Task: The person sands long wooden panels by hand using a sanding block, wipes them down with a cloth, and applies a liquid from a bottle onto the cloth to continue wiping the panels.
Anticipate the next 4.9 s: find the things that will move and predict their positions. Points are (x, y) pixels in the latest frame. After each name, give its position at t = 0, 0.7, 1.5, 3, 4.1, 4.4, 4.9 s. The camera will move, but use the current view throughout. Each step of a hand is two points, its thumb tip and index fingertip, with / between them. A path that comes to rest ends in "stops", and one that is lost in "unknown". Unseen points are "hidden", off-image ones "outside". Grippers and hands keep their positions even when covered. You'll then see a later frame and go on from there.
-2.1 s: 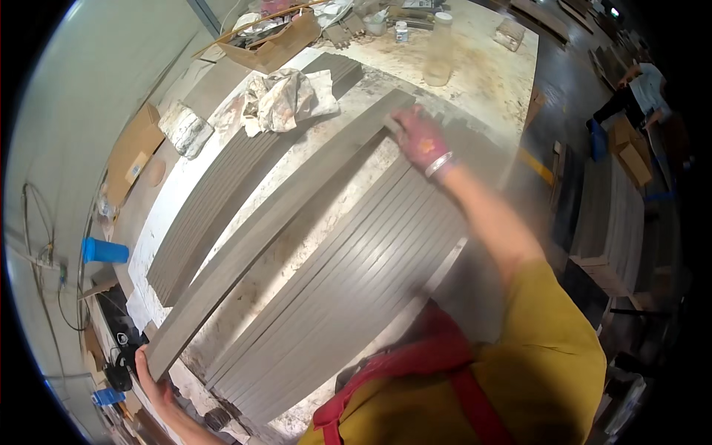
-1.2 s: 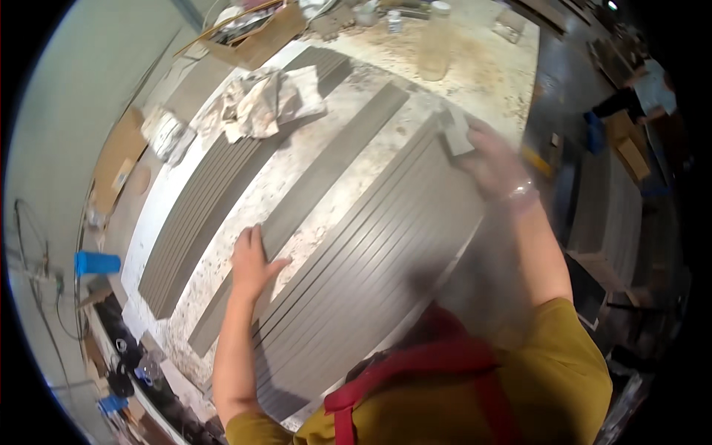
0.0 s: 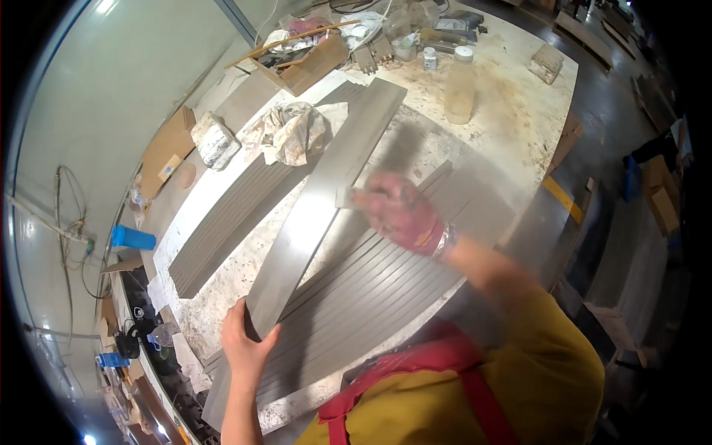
long grey wooden panel: (298, 243) (333, 278) (398, 301) (386, 320) hidden hidden hidden
small sanding block: (346, 197) (443, 126) (471, 262) (539, 171) (478, 192) (479, 195) (472, 199)
left hand: (276, 330)/(243, 303) (310, 354)/(277, 331) (354, 356)/(335, 327) (354, 355)/(335, 325) (292, 295)/(298, 290) (293, 293)/(297, 288) (288, 272)/(287, 275)
right hand: (368, 209)/(352, 196) (454, 141)/(453, 117) (483, 274)/(472, 261) (542, 183)/(549, 164) (485, 202)/(486, 184) (491, 201)/(485, 185) (483, 194)/(474, 180)

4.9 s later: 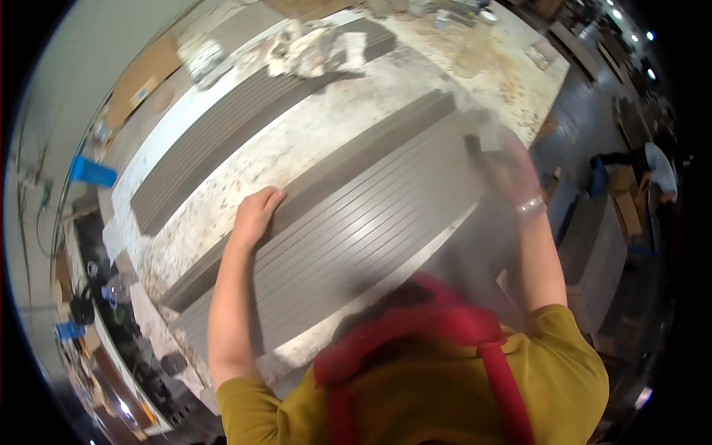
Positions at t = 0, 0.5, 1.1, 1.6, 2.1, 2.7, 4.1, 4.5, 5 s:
small sanding block: (489, 136) (449, 83) (439, 86) hidden hidden (269, 142) (214, 214) (184, 242) (152, 273)
row of grey wooden panels: (345, 228) (349, 222) (345, 228) (336, 220) (284, 247) stops
pair of small pink-capped glue bottles: hidden hidden hidden hidden (164, 438) (164, 438) (200, 400) (216, 423) (236, 440)
left hand: (283, 194)/(278, 199) (276, 204)/(269, 202) (275, 204)/(269, 202) (291, 188)/(288, 187) (312, 198)/(299, 203) (257, 331)/(254, 328) (210, 375)/(202, 382) (235, 399)/(225, 387) (264, 383)/(255, 364)
right hand: (502, 132)/(492, 121) (460, 90)/(453, 79) (453, 93)/(442, 84) (474, 75)/(470, 77) (393, 97)/(379, 86) (274, 131)/(271, 131) (216, 204)/(210, 202) (181, 240)/(180, 233) (157, 270)/(155, 266)

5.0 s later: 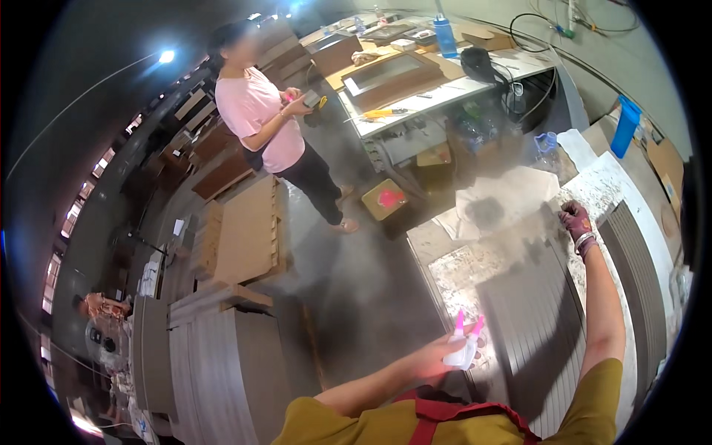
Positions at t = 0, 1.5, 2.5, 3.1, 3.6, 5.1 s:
pair of small pink-capped glue bottles: (463, 345) outside hidden hidden hidden hidden
left hand: (463, 339)/(478, 327) (523, 413)/(542, 396) unknown
right hand: (561, 216)/(562, 211) (543, 413)/(551, 384) unknown

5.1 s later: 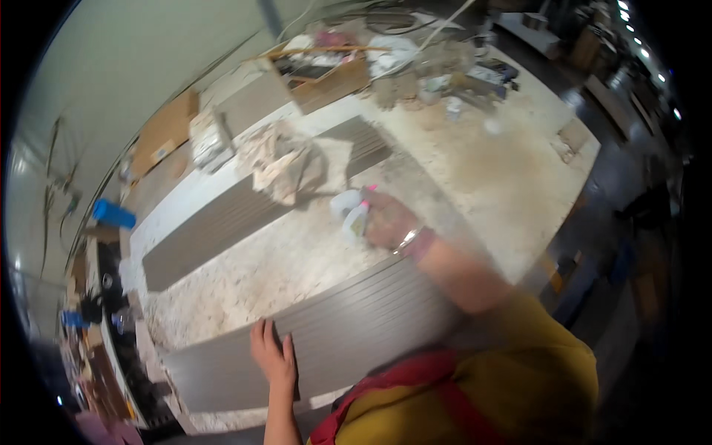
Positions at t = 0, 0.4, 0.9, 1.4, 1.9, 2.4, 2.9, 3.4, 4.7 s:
row of grey wooden panels: (323, 339) (323, 339) (323, 339) (323, 339) (323, 339) (323, 339) (323, 339) (255, 345) (294, 339)
pair of small pink-capped glue bottles: (353, 214) (399, 132) (353, 56) hidden hidden hidden hidden hidden hidden
stained white cloth: (289, 162) (289, 162) (289, 162) (289, 162) (289, 162) (295, 140) (285, 227) (312, 223) (332, 222)
left hand: (287, 339)/(269, 323) (287, 340)/(270, 324) (290, 349)/(272, 332) (294, 355)/(275, 339) (295, 344)/(276, 327) (297, 328)/(276, 315) (185, 345)/(169, 338) (177, 342)/(171, 342) (178, 349)/(172, 342)
right hand: (374, 186)/(364, 188) (402, 124)/(393, 122) (365, 38)/(362, 40) (328, 56)/(327, 52) (331, 41)/(330, 35) (311, 106)/(305, 96) (340, 206)/(329, 191) (358, 228)/(356, 209) (377, 203)/(374, 189)

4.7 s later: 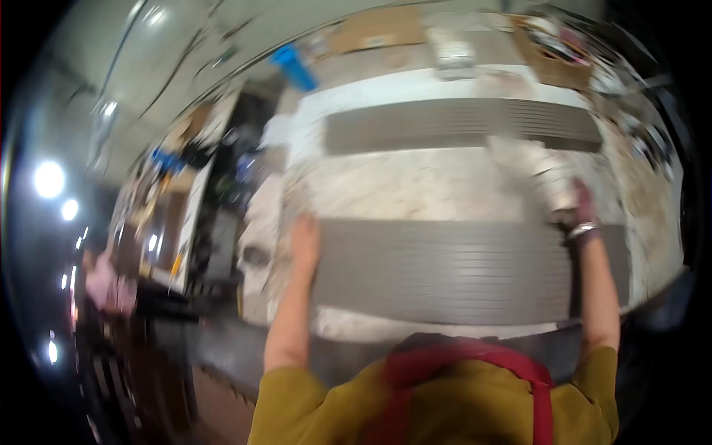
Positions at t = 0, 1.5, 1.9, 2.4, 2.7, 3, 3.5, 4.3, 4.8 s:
row of grey wooden panels: (445, 270) (437, 257) stops
stained white cloth: (540, 176) (457, 287) (454, 232) (454, 244) (461, 242) (442, 256) (547, 196) (539, 288) (627, 300)
left hand: (311, 228)/(306, 219) (443, 234)/(446, 227) (381, 229)/(381, 213) (415, 228)/(419, 219) (437, 226)/(441, 214) (433, 226)/(446, 220) (392, 191)/(393, 182) (532, 207)/(542, 210) (641, 226)/(637, 232)
right hand: (576, 179)/(573, 168) (487, 255)/(484, 236) (510, 229)/(507, 206) (494, 230)/(488, 224) (491, 222)/(490, 215) (484, 231)/(474, 222) (621, 200)/(613, 173) (599, 258)/(595, 227) (635, 288)/(621, 272)

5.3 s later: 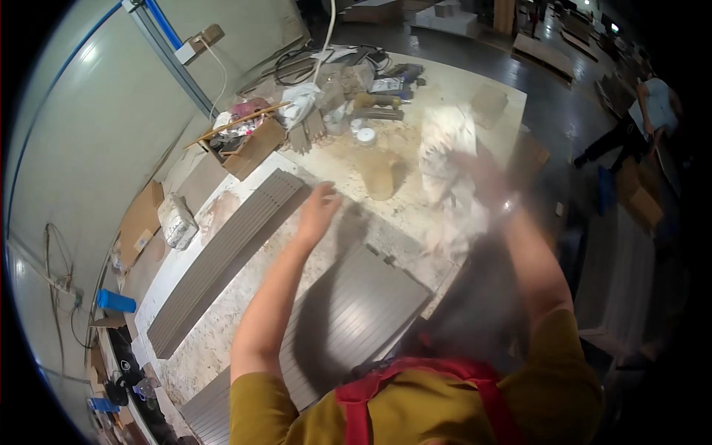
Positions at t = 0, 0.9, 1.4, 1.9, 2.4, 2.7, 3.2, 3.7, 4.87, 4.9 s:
stained white cloth: (451, 184) (434, 218) (433, 250) (438, 257) (435, 248) (451, 238) (516, 257) (323, 301) (378, 255) (386, 255)
clear plastic bottle with white cap: (375, 166) (397, 176) (374, 188) (397, 192) (395, 190) (420, 176) (387, 173) stops
left hand: (342, 198)/(333, 184) (377, 185)/(399, 160) (372, 185)/(402, 172) (393, 192)/(421, 183) (386, 188)/(414, 182) (396, 189)/(406, 161) (375, 194)/(351, 161) (239, 371)/(226, 357) (244, 372)/(233, 359) (244, 371)/(233, 359)
right hand: (452, 156)/(447, 140) (449, 208)/(448, 178) (454, 230)/(439, 226) (464, 227)/(446, 222) (461, 221)/(447, 215) (481, 215)/(473, 205) (542, 247)/(524, 236) (341, 322)/(330, 298) (350, 280)/(352, 271) (354, 271)/(358, 264)

